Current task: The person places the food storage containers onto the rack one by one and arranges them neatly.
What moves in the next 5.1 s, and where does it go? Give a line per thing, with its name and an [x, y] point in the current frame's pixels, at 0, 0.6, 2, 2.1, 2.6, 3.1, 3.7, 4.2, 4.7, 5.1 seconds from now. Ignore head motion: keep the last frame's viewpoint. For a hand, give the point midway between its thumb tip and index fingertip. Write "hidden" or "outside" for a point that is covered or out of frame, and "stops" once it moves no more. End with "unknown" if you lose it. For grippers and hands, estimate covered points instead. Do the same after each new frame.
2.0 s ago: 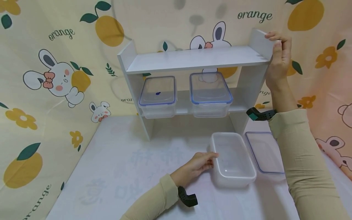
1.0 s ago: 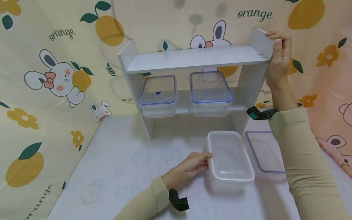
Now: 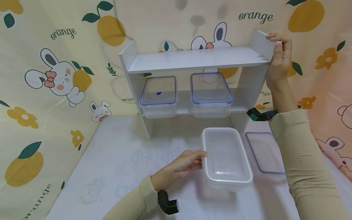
clear food container with white lid: [227, 158] [225, 156] [223, 152] [223, 151] [222, 148] [220, 146] [219, 144] [219, 141] [220, 139] [218, 135]
left hand: [212, 155] [210, 154] [206, 149] [205, 147] [203, 145] [202, 143] [201, 140] [199, 137] [200, 134] [198, 131]

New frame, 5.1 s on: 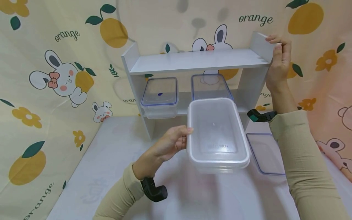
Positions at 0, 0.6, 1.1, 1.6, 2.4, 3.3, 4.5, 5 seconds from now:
clear food container with white lid: [218, 136] [216, 132] [215, 126] [213, 122] [210, 110] [194, 93] [181, 72] [178, 63]
left hand: [198, 131] [196, 127] [194, 120] [192, 115] [187, 104] [171, 85] [158, 66] [154, 58]

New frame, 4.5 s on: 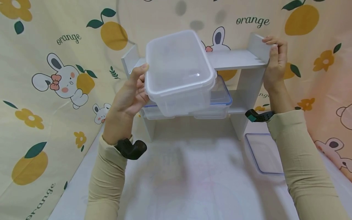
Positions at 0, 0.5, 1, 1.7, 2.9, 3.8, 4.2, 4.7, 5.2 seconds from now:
clear food container with white lid: [179, 73] [176, 65] [173, 62] [174, 61] [172, 56] [172, 56] [172, 56] [172, 56] [169, 55]
left hand: [156, 67] [153, 60] [151, 57] [150, 51] [149, 51] [154, 54] [171, 56] [182, 55] [179, 53]

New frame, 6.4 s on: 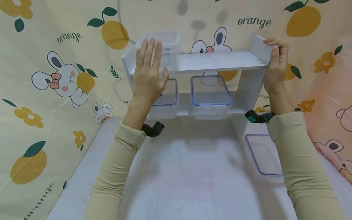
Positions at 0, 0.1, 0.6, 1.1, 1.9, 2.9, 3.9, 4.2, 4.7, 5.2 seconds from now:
left hand: [165, 55] [165, 56] [172, 67] [193, 90] [222, 127] [232, 156] [244, 156] [246, 156] [251, 156] [254, 156]

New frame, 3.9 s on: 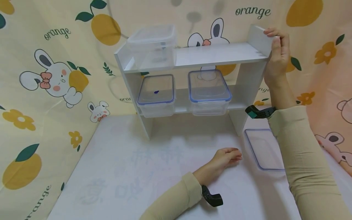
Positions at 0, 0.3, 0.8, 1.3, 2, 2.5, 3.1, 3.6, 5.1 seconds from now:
clear food container with blue-rimmed lid: [265, 152] [265, 152] [265, 152] [265, 152] [259, 154] [253, 154] [241, 156] [239, 156] [232, 157]
left hand: [243, 152] [245, 152] [251, 151] [253, 152] [246, 153] [243, 156] [233, 158] [228, 158] [220, 157]

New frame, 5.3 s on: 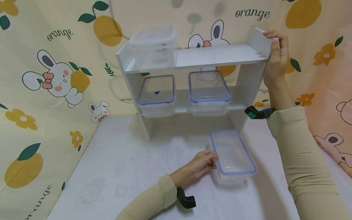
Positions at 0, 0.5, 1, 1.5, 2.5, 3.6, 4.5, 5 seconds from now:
clear food container with blue-rimmed lid: [232, 156] [232, 156] [231, 156] [232, 158] [227, 154] [226, 150] [225, 143] [225, 137]
left hand: [220, 157] [219, 157] [217, 157] [217, 159] [210, 156] [209, 153] [208, 145] [207, 139]

